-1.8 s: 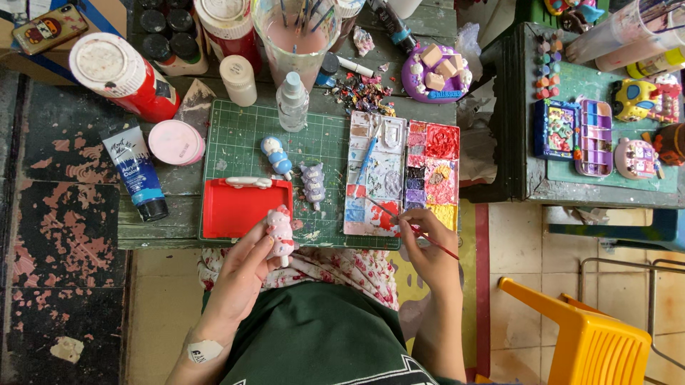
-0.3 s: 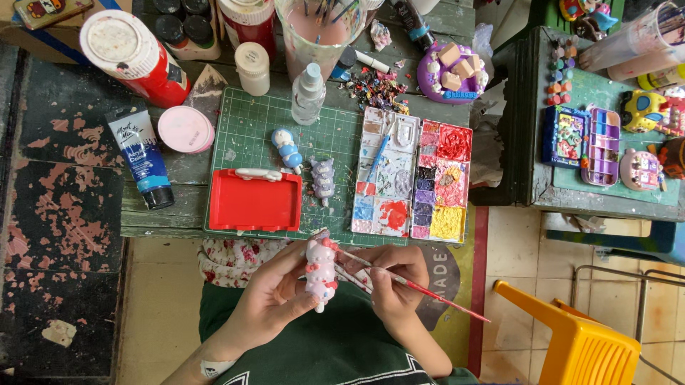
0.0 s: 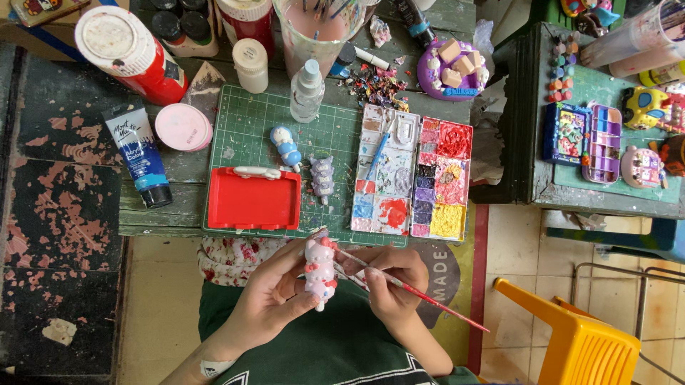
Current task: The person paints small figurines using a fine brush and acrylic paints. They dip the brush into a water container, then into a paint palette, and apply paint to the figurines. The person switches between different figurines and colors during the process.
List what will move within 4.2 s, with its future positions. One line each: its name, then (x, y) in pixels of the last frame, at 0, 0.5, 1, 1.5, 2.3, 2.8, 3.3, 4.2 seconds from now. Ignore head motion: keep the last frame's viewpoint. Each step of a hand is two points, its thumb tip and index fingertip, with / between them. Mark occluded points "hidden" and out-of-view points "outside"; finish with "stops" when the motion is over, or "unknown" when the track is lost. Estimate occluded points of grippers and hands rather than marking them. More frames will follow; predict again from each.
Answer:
left hand: (316, 295)/(322, 237) (317, 296)/(320, 238) (315, 297)/(319, 239) (312, 297)/(317, 238) (310, 296)/(317, 240) (308, 296)/(315, 240) (305, 289)/(316, 241) (284, 273)/(323, 249)

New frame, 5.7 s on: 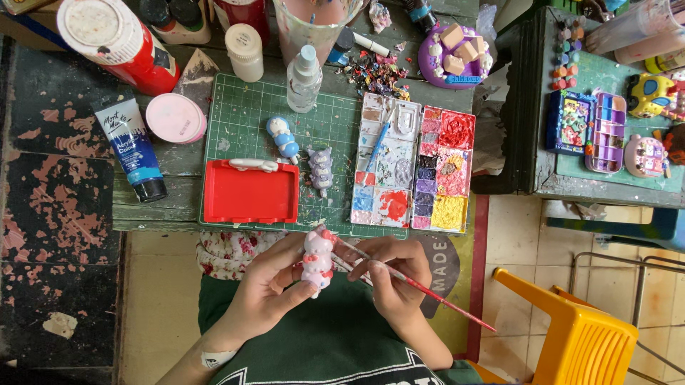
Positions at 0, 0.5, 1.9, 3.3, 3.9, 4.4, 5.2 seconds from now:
fine red-handled paintbrush: (413, 282) (413, 288) (412, 288) (415, 300) stops
left hand: (315, 284)/(324, 238) (317, 288)/(322, 239) (320, 289)/(327, 239) (330, 285)/(320, 235) stops
right hand: (375, 260)/(382, 254) (371, 264)/(377, 258) (370, 263)/(377, 259) (373, 270)/(384, 257) stops

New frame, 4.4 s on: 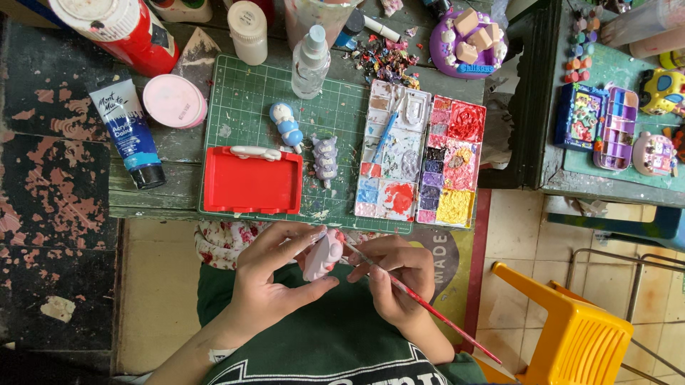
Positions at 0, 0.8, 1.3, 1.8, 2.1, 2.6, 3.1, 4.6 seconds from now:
pink figurine with red bows: (322, 256) (322, 257) (322, 257) (321, 256) (316, 256) (319, 255) (306, 221) (302, 232)
fine red-handled paintbrush: (418, 299) (418, 300) (420, 300) (430, 299) (422, 283) (430, 278) (441, 255) (444, 232)
left hand: (332, 280)/(322, 229) (332, 283)/(321, 228) (330, 285)/(321, 229) (324, 285)/(321, 227) (308, 273)/(326, 233) (310, 271)/(327, 235) (295, 232)/(310, 205) (298, 245)/(298, 208)
right hand: (377, 267)/(389, 254) (377, 268)/(389, 255) (379, 267)/(389, 255) (386, 260)/(397, 249) (385, 251)/(392, 244) (378, 252)/(384, 246) (393, 216)/(401, 213) (395, 214)/(398, 212)

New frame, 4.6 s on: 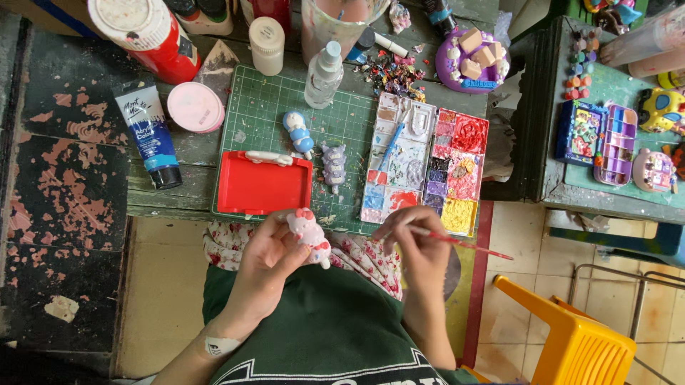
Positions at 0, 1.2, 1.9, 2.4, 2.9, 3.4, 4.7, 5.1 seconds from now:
pink figurine with red bows: (309, 236) (318, 250) (319, 251) (318, 252) (317, 252) (315, 251) (313, 249) (314, 246)
fine red-handled paintbrush: (447, 240) (432, 264) stops
left hand: (305, 249)/(306, 212) (314, 266)/(311, 226) (316, 268)/(313, 228) (315, 270)/(312, 226) (315, 269)/(312, 228) (313, 268)/(310, 228) (309, 264)/(309, 226) (304, 258)/(309, 220)
right hand: (399, 221)/(402, 220) (374, 261)/(386, 256) (374, 262)/(381, 257) (372, 264)/(380, 259) (373, 264)/(380, 260) (372, 263)/(379, 260) (377, 256)/(381, 255) (380, 258)/(384, 256)

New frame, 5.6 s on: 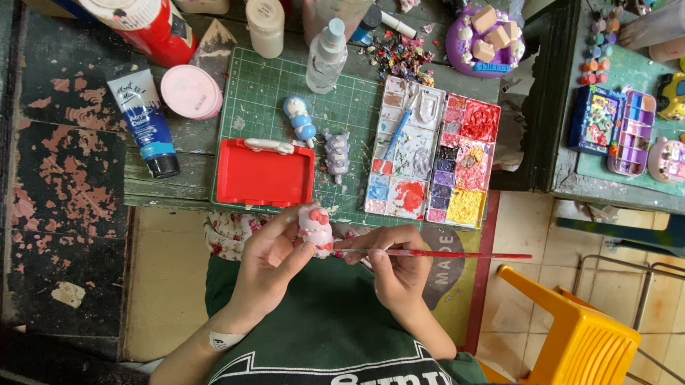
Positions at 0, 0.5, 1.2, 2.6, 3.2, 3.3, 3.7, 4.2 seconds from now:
left hand: (310, 246)/(314, 206) (318, 254)/(306, 215) (322, 263)/(304, 222) stops

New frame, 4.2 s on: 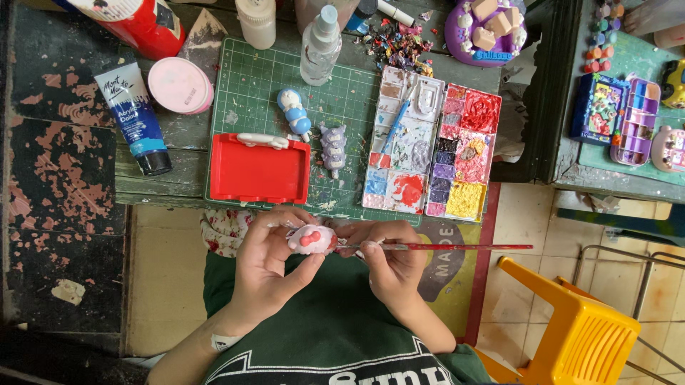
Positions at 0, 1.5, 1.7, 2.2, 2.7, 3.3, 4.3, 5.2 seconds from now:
pink figurine with red bows: (311, 240) (303, 228) (305, 237) (311, 254) (312, 257) (314, 257) (305, 257) (319, 246)
fine red-handled paintbrush: (433, 247) (442, 250) (434, 250) (445, 290) (444, 286) (445, 285) (452, 275) (459, 252)
left hand: (319, 260)/(298, 220) (312, 237)/(302, 212) (315, 246)/(290, 213) (325, 255)/(296, 248) (327, 260)/(306, 254) (329, 260)/(307, 256) (321, 256)/(302, 234) (323, 263)/(316, 208)
right hand: (369, 240)/(372, 239) (376, 240)/(385, 232) (376, 246)/(379, 237) (370, 274)/(374, 270) (369, 266)/(376, 257) (368, 267)/(374, 260) (384, 265)/(385, 257) (389, 252)/(385, 247)

